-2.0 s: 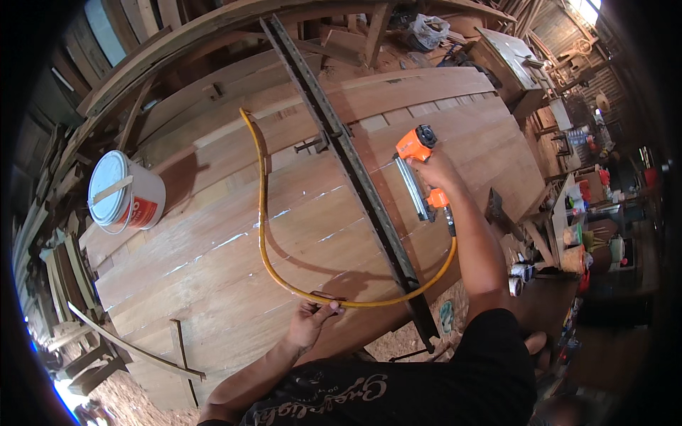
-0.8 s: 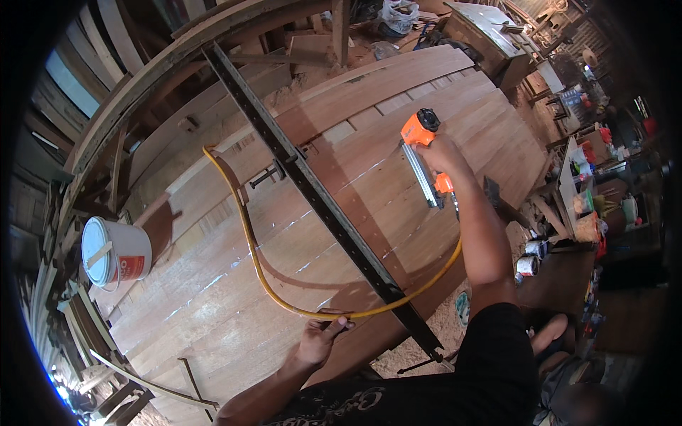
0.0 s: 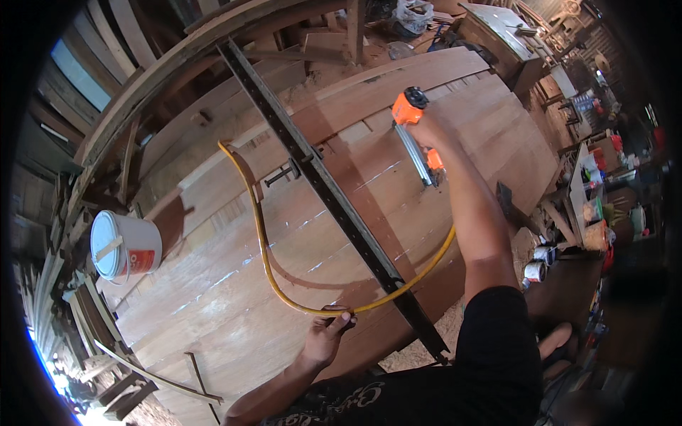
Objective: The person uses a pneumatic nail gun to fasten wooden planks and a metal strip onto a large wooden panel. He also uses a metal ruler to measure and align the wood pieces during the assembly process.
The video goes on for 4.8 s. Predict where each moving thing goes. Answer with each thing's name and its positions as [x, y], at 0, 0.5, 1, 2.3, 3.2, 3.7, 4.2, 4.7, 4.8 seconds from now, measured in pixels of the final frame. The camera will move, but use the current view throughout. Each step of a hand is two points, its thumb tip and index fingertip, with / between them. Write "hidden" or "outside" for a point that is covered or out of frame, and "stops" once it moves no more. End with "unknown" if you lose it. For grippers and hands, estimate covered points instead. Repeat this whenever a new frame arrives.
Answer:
orange pneumatic nail gun: [417, 131] [463, 222] [492, 405] [583, 272] [436, 106] [444, 112] [445, 125] [458, 94] [458, 96]
yellow air hose: [279, 294] [261, 321] [288, 365] [431, 348] [419, 232] [431, 220] [433, 222] [444, 204] [445, 205]
left hand: [343, 317]/[346, 313] [287, 337]/[291, 330] [301, 374]/[305, 365] [435, 346]/[439, 337] [461, 219]/[454, 224] [465, 210]/[458, 214] [465, 214]/[459, 219] [472, 196]/[465, 200] [471, 197]/[464, 202]
right hand: [400, 125]/[408, 128] [467, 200]/[468, 211] [507, 404]/[499, 400] [591, 267]/[581, 270] [427, 103]/[430, 106] [432, 110]/[442, 112] [443, 127]/[445, 125] [451, 91]/[451, 91] [451, 95]/[450, 94]

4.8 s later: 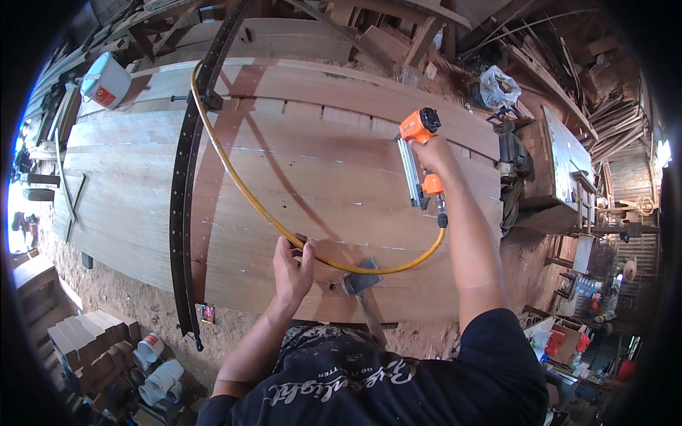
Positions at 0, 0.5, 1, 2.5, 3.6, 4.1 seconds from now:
orange pneumatic nail gun: [420, 152] [417, 177] [434, 183] [474, 167] [474, 207] [501, 188]
yellow air hose: [275, 223] [285, 223] [300, 222] [331, 221] [341, 236] [365, 229]
left hand: [311, 242]/[303, 241] [317, 242]/[309, 243] [328, 240]/[321, 240] [359, 230]/[349, 232] [371, 249]/[362, 249] [398, 245]/[388, 245]
right hand: [410, 144]/[415, 145] [408, 167]/[416, 175] [423, 171]/[427, 179] [466, 152]/[470, 161] [474, 192]/[478, 200] [500, 174]/[500, 181]

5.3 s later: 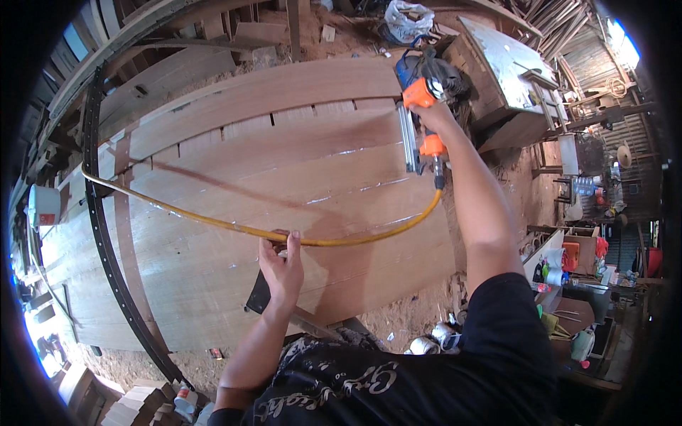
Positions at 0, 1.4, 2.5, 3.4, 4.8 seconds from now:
orange pneumatic nail gun: [423, 119] [428, 144] [423, 275] [241, 296] [118, 332]
yellow air hose: [259, 233] [217, 255] [169, 264] [116, 300] [59, 295]
left hand: [295, 233]/[288, 237] [293, 261]/[282, 261] [194, 266]/[193, 258] [123, 320]/[138, 307] [124, 375]/[129, 374]
right hand: [412, 107]/[419, 111] [414, 134]/[415, 133] [447, 248]/[435, 258] [250, 277]/[246, 283] [115, 335]/[112, 327]

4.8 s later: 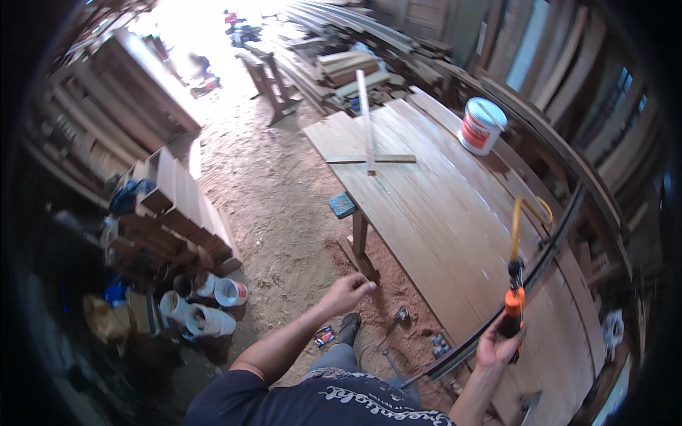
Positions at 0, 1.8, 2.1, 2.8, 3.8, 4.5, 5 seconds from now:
orange pneumatic nail gun: [513, 317] [436, 188] stops
yellow air hose: [517, 216] [447, 139] stops
long metal bar clamp: [530, 282] [530, 282] [516, 287] [520, 270] [518, 273] [517, 281] [521, 280]
left hand: [374, 286]/[368, 289] [420, 292]/[420, 288] [422, 360]/[444, 375] [434, 354]/[442, 364] [437, 356]/[443, 364] [439, 360]/[443, 366] [437, 355]/[444, 367]
right hand: [526, 322]/[517, 310] [390, 345]/[383, 337] [378, 382]/[371, 357] [401, 371]/[376, 352] [390, 370]/[385, 365] [406, 392]/[405, 394] [397, 395]/[399, 400]

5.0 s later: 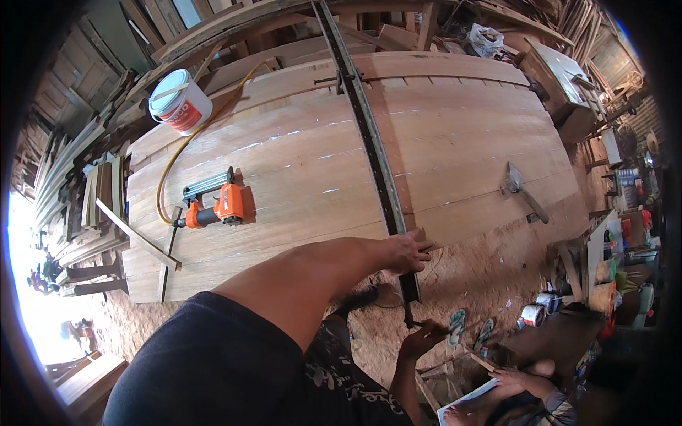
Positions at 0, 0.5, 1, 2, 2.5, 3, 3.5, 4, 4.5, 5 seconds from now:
long metal bar clamp: [370, 136] [371, 142] [370, 148] [372, 145] [364, 130] [350, 107] [354, 102] [339, 86] [223, 226] [197, 374]
small wooden block: [418, 235] [418, 235] [418, 235] [422, 250] [448, 248] hidden hidden hidden hidden hidden
left hand: [400, 271]/[418, 266] [403, 268]/[417, 264] [399, 266]/[413, 261] [386, 273]/[418, 265] [392, 292]/[421, 272] [389, 292]/[398, 289] [371, 118]/[370, 131] [370, 105]/[373, 123] [253, 223]/[275, 234] [198, 352]/[218, 347]
right hand: [424, 323]/[430, 320] [433, 322]/[420, 306] [451, 293]/[437, 284] [422, 254]/[416, 247] [455, 233]/[453, 226] [389, 210]/[406, 191] [390, 279]/[413, 272] [396, 299]/[419, 290] [394, 330]/[401, 320] [363, 368]/[362, 353]

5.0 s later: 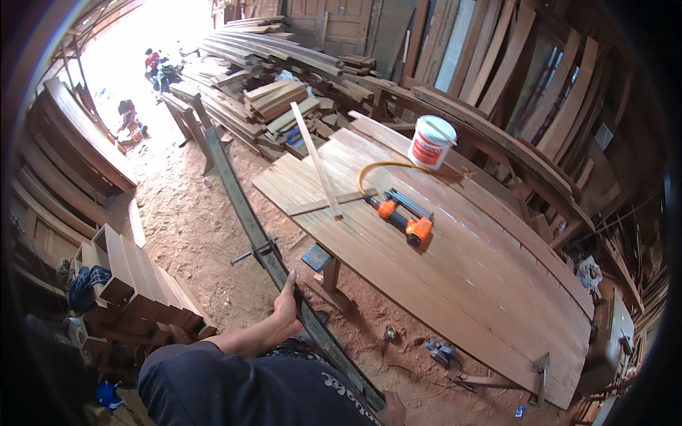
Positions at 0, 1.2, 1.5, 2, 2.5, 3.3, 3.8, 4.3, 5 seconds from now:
long metal bar clamp: [283, 282] [214, 188] [226, 168] [236, 156] [249, 165] [259, 166] stops
left hand: [293, 272]/[303, 287] [219, 188]/[228, 205] [228, 175]/[236, 191] [237, 172]/[243, 185] [245, 168]/[253, 181] [239, 181]/[240, 187] [236, 196]/[237, 197] [235, 183]/[233, 186] [286, 217]/[282, 213]
right hand: [370, 402]/[380, 392] [256, 257]/[270, 244] [247, 232]/[263, 229] [231, 199]/[243, 199] [263, 202]/[273, 199] [294, 205]/[299, 200] [217, 240]/[220, 250] [226, 289]/[227, 295] [385, 233]/[381, 239]

